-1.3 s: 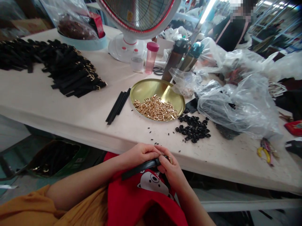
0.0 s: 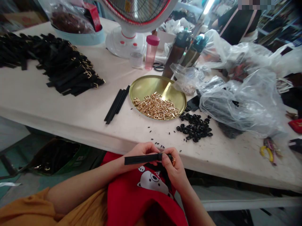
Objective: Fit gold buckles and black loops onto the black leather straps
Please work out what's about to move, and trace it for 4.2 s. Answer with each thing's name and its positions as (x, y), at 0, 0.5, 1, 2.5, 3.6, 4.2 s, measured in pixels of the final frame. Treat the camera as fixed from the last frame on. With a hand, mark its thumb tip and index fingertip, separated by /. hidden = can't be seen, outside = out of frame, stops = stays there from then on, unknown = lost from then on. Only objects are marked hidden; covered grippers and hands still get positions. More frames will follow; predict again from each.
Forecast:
black leather strap with gold buckle: (147, 159) (147, 160) (147, 166) (156, 166) (152, 131) (146, 130)
left hand: (162, 158)/(158, 156) (161, 153)/(157, 158) (159, 157)/(155, 164) (161, 170)/(156, 174) (149, 128)/(148, 128) (114, 105)/(112, 102)
right hand: (164, 155)/(163, 157) (165, 154)/(163, 158) (163, 160)/(160, 155) (163, 159)/(158, 152) (169, 132)/(168, 127) (169, 134)/(167, 131)

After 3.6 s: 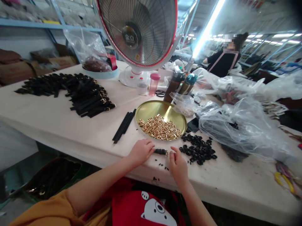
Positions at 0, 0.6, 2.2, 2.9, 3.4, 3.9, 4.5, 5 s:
black leather strap with gold buckle: (157, 151) (150, 150) stops
black leather strap: hidden hidden (125, 121) (160, 193) (157, 147) (134, 151) (147, 156) (153, 156)
left hand: (154, 148)/(153, 147) (123, 125)/(121, 122) (128, 117)/(129, 119) (169, 189)/(172, 185) (143, 138)/(141, 141) (137, 136)/(134, 138) (151, 139)/(151, 143) (162, 145)/(161, 146)
right hand: (173, 152)/(172, 148) (173, 155)/(171, 151) (176, 152)/(172, 149) (180, 162)/(177, 159) (180, 159)/(182, 163) unknown

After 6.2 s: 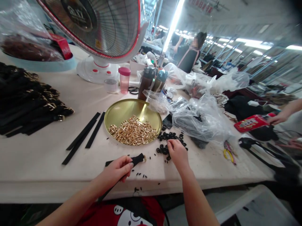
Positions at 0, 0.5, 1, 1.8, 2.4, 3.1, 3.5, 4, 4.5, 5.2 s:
black leather strap: (123, 174) (129, 162) (132, 161) (131, 161) (133, 162) (127, 155) (122, 152) (128, 154) (124, 157) (128, 161)
black keeper loop: hidden hidden hidden (162, 135) (139, 159) hidden hidden hidden hidden hidden
gold buckle: hidden hidden hidden hidden hidden hidden (143, 132) (138, 152) (135, 157) (138, 161)
left hand: (135, 164)/(131, 167) (134, 164)/(130, 168) (136, 161)/(131, 166) (135, 162)/(132, 165) (136, 163)/(136, 169) (129, 155)/(132, 157) (123, 153)/(122, 159) (136, 154)/(134, 156) (134, 156)/(132, 158) (135, 162)/(134, 163)
right hand: (171, 142)/(169, 142) (184, 133)/(182, 130) (173, 131)/(171, 128) (164, 135)/(160, 133) (140, 161)/(137, 155) (140, 147)/(139, 144) (142, 131)/(142, 133) (139, 151)/(138, 152) (135, 158)/(134, 159) (138, 162)/(134, 161)

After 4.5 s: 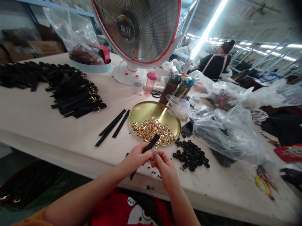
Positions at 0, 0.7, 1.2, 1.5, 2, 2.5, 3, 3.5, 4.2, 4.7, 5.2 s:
black leather strap: (146, 150) (148, 155) (147, 154) (148, 151) (150, 162) (155, 165) (155, 165) (154, 163) (153, 164) (153, 162) (153, 168)
gold buckle: (155, 153) (157, 157) (157, 156) (161, 153) (153, 159) (153, 163) hidden hidden hidden (153, 162) (154, 166)
black keeper loop: hidden hidden hidden hidden hidden hidden hidden (173, 152) (161, 162) (158, 161) (158, 169)
left hand: (155, 151)/(152, 153) (156, 157)/(154, 159) (153, 156)/(153, 159) (152, 154)/(150, 161) (154, 165)/(153, 168) (154, 166)/(150, 170) (158, 167)/(158, 164) (158, 164)/(156, 168) (155, 165)/(155, 170) (154, 166)/(159, 158) (156, 168)/(154, 162)
right hand: (156, 154)/(154, 155) (157, 158)/(154, 156) (154, 160)/(155, 151) (163, 154)/(163, 150) (155, 162)/(154, 163) (156, 167)/(155, 168) (166, 167)/(162, 165) (174, 154)/(172, 153) (165, 161)/(159, 159) (161, 161)/(160, 162) (161, 165)/(156, 165)

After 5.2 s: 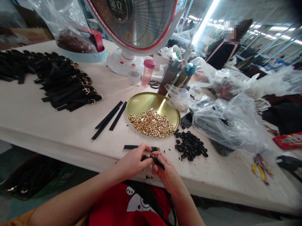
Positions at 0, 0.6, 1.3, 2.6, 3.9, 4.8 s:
black leather strap: (151, 159) (148, 160) (150, 162) (152, 164) (135, 137) (135, 137)
black leather strap: (107, 116) (107, 116) (107, 116) (107, 116) (107, 115) (144, 160)
gold buckle: (152, 157) (163, 157) (162, 162) (165, 168) (153, 140) (153, 140)
left hand: (153, 159)/(152, 153) (151, 166)/(152, 160) (151, 165)/(154, 159) (152, 168)/(151, 166) (111, 115)/(110, 115) (151, 160)/(157, 153)
right hand: (158, 156)/(154, 156) (158, 154)/(161, 158) (154, 161)/(153, 161) (156, 163)/(151, 156) (160, 145)/(158, 144) (193, 136)/(191, 137)

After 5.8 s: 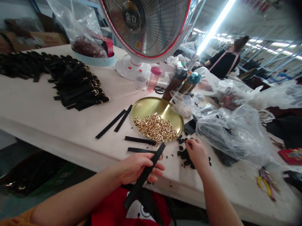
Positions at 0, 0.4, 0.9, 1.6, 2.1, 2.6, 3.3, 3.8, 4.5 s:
black leather strap: (145, 175) (150, 164) (156, 161) (152, 143) (147, 145) (143, 153) (146, 155) (148, 160) (151, 163)
black keeper loop: (186, 143) (167, 152) (158, 162) hidden hidden hidden hidden hidden hidden
gold buckle: hidden hidden hidden (167, 129) (157, 145) (155, 154) (161, 152) (151, 157) (151, 168)
left hand: (156, 166)/(162, 160) (157, 159)/(159, 165) (155, 162)/(155, 165) (152, 145)/(149, 153) (156, 146)/(154, 148) (152, 154)/(151, 157) (147, 156)/(147, 159) (151, 163)/(151, 166) (152, 164)/(147, 172)
right hand: (186, 144)/(185, 144) (170, 154)/(169, 147) (161, 161)/(161, 155) (168, 129)/(168, 131) (158, 148)/(158, 149) (157, 154)/(158, 149) (162, 153)/(162, 155) (153, 160)/(153, 161) (154, 164)/(152, 161)

